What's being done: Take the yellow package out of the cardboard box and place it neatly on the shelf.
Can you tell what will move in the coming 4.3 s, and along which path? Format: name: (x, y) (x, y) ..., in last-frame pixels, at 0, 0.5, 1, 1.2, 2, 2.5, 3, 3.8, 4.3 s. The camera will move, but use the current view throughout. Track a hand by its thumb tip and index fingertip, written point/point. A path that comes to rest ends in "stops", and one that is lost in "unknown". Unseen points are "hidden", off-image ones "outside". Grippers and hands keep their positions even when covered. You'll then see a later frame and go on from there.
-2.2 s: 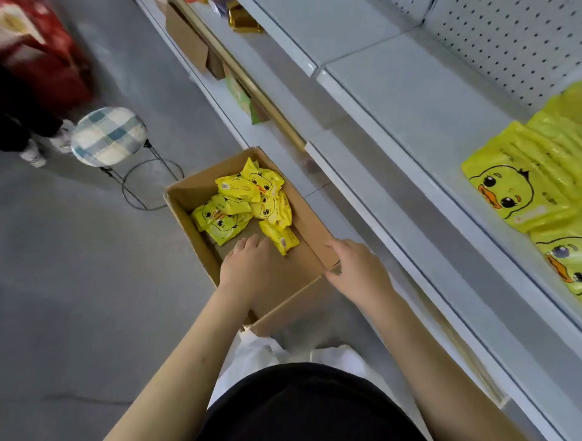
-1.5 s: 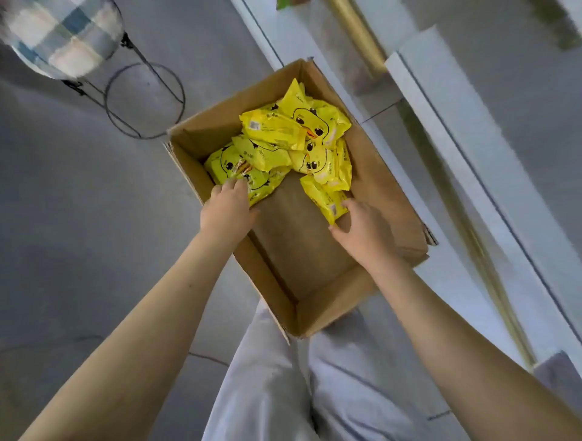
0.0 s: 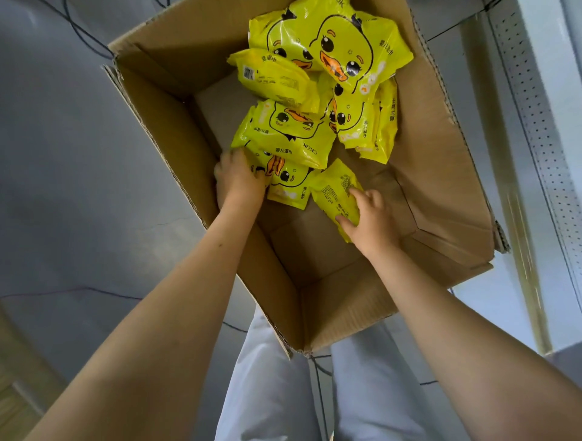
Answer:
yellow duck-print package: (336, 195) (339, 202) (348, 230) (365, 236) (495, 322) outside outside hidden hidden
yellow duck-print package: (277, 173) (282, 178) (281, 216) (303, 240) (420, 332) outside outside hidden hidden
left hand: (261, 168)/(243, 151) (266, 169)/(245, 167) (287, 215)/(274, 216) (308, 240)/(296, 237) (477, 403)/(427, 329) outside unknown
right hand: (338, 215)/(352, 189) (336, 214)/(355, 188) (350, 232)/(362, 212) (371, 246)/(379, 222) (559, 369)/(541, 328) outside unknown

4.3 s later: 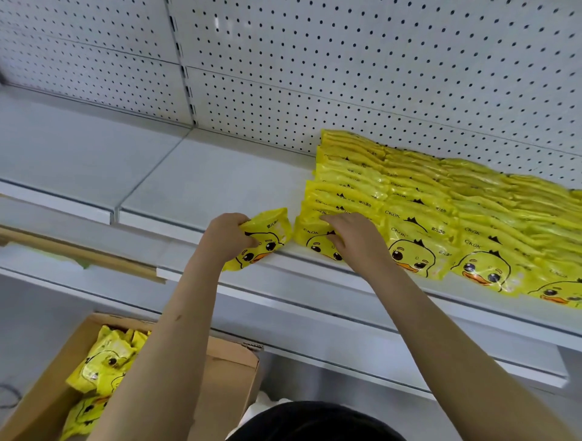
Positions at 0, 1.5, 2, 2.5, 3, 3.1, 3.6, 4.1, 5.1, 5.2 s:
yellow duck-print package: (259, 239) (256, 238) (249, 225) (261, 209) (257, 196) (259, 194) (280, 160) (293, 144) (288, 141) (287, 139)
left hand: (256, 242)/(251, 233) (258, 241)/(255, 231) (249, 228)/(245, 218) (251, 209)/(247, 201) (223, 196)/(222, 186) (224, 187)/(224, 180) (239, 164)/(233, 125) (255, 187)/(256, 159) (262, 194)/(259, 166) (259, 195)/(253, 167)
right hand: (330, 233)/(321, 214) (337, 248)/(330, 214) (324, 239)/(323, 201) (265, 202)/(267, 186) (264, 184)/(265, 180) (259, 187)/(261, 177) (274, 153)/(276, 143) (293, 135)/(295, 126) (298, 149)/(290, 128) (297, 159)/(292, 134)

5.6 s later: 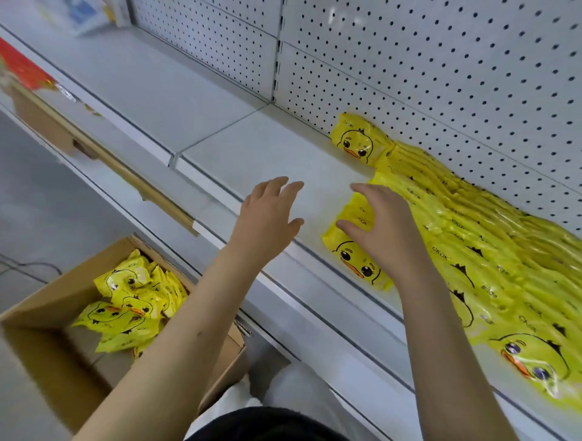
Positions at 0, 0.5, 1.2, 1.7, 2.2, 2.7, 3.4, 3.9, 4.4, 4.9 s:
yellow duck-print package: (141, 305) (141, 305) (141, 305) (141, 305) (141, 305) (136, 301) (149, 316) (161, 330) (209, 343) (243, 337)
yellow duck-print package: (127, 337) (127, 337) (127, 337) (127, 337) (127, 337) (126, 334) (126, 348) (113, 364) (123, 349) (170, 332)
left hand: (300, 216)/(299, 177) (268, 315)/(254, 270) (98, 403)/(78, 364) (70, 365)/(58, 346) (126, 348)/(113, 346) (121, 329)/(122, 343) (119, 347)/(114, 355) (102, 361)/(101, 367) (116, 327)/(111, 325) (175, 309)/(174, 308)
right hand: (337, 219)/(351, 184) (320, 310)/(320, 270) (170, 364)/(173, 329) (123, 337)/(137, 315) (141, 312)/(148, 299) (130, 304)/(138, 286) (140, 315)/(151, 302) (149, 328)/(158, 322) (209, 338)/(204, 340) (257, 327)/(243, 335)

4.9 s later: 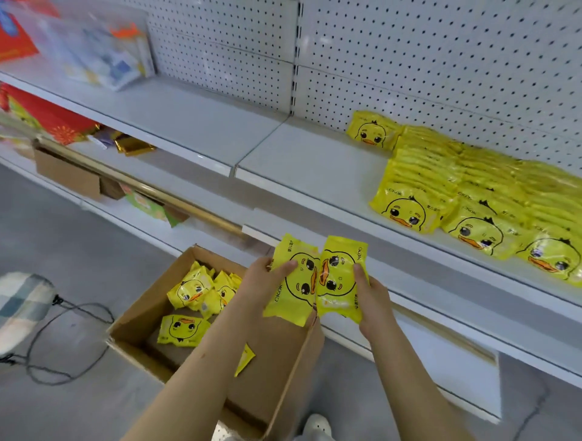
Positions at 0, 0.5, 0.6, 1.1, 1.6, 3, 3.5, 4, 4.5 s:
yellow duck-print package: (341, 277) (329, 232) (335, 218) (361, 131) (368, 130) (367, 130) (368, 123) stops
yellow duck-print package: (293, 279) (285, 220) (292, 208) (314, 163) (333, 157) (335, 156) (333, 155) (364, 144) (367, 143)
left hand: (296, 259)/(289, 263) (287, 201)/(286, 201) (294, 189)/(292, 188) (315, 154)/(312, 152) (332, 150)/(334, 144) (335, 152)/(330, 142) (322, 154)/(320, 137) (336, 149)/(333, 130) (337, 152)/(337, 136)
right hand: (353, 264)/(342, 274) (335, 225)/(331, 222) (338, 212)/(335, 207) (367, 124)/(370, 112) (373, 124)/(369, 118) (364, 142)/(362, 124) (342, 156)/(342, 148) (371, 143)/(376, 132) (377, 142)/(388, 129)

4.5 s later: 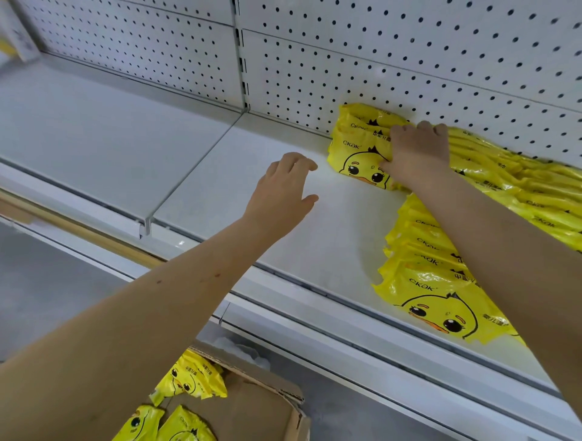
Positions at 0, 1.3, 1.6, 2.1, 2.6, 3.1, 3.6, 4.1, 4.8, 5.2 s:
yellow duck-print package: (139, 425) (139, 425) (139, 425) (139, 425) (132, 421) (135, 435) outside outside outside outside
yellow duck-print package: (185, 426) (185, 426) (185, 426) (185, 426) (192, 440) outside outside outside outside outside
left hand: (314, 194)/(312, 165) outside/(145, 429) outside outside outside/(139, 416) (142, 430)/(116, 408) outside/(166, 419) outside outside outside
right hand: (381, 159)/(397, 135) outside outside outside outside/(206, 436) outside outside outside outside outside

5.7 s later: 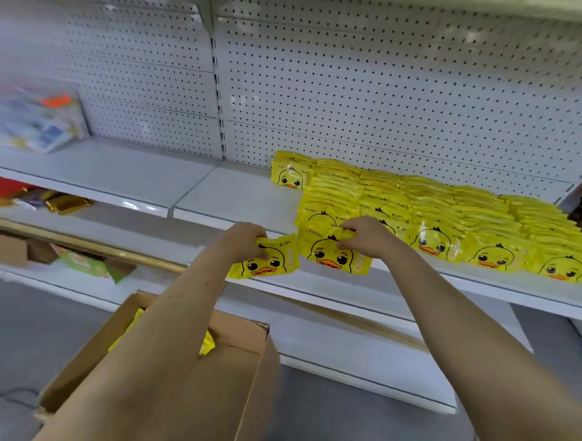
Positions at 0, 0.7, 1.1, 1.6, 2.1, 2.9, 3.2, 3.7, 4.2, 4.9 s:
yellow duck-print package: (266, 257) (255, 203) (264, 192) (271, 197) (273, 196) (280, 193) (282, 195) (290, 178) (292, 182) (287, 175)
yellow duck-print package: (335, 252) (293, 175) (286, 166) (288, 176) (290, 179) (289, 167) stops
left hand: (268, 255)/(264, 243) (254, 198)/(253, 192) (260, 187)/(259, 181) (267, 190)/(266, 186) (270, 189)/(268, 184) (276, 188)/(274, 183) (272, 189)/(272, 183) (276, 172)/(278, 167) (279, 179)/(281, 168) (273, 175)/(271, 159)
right hand: (334, 244)/(338, 226) (298, 172)/(303, 160) (290, 161)/(293, 153) (290, 173)/(292, 164) (294, 175)/(296, 164) (284, 188)/(283, 184) (289, 190)/(293, 187) (295, 178)/(296, 170) (297, 180)/(298, 169) (294, 175)/(298, 162)

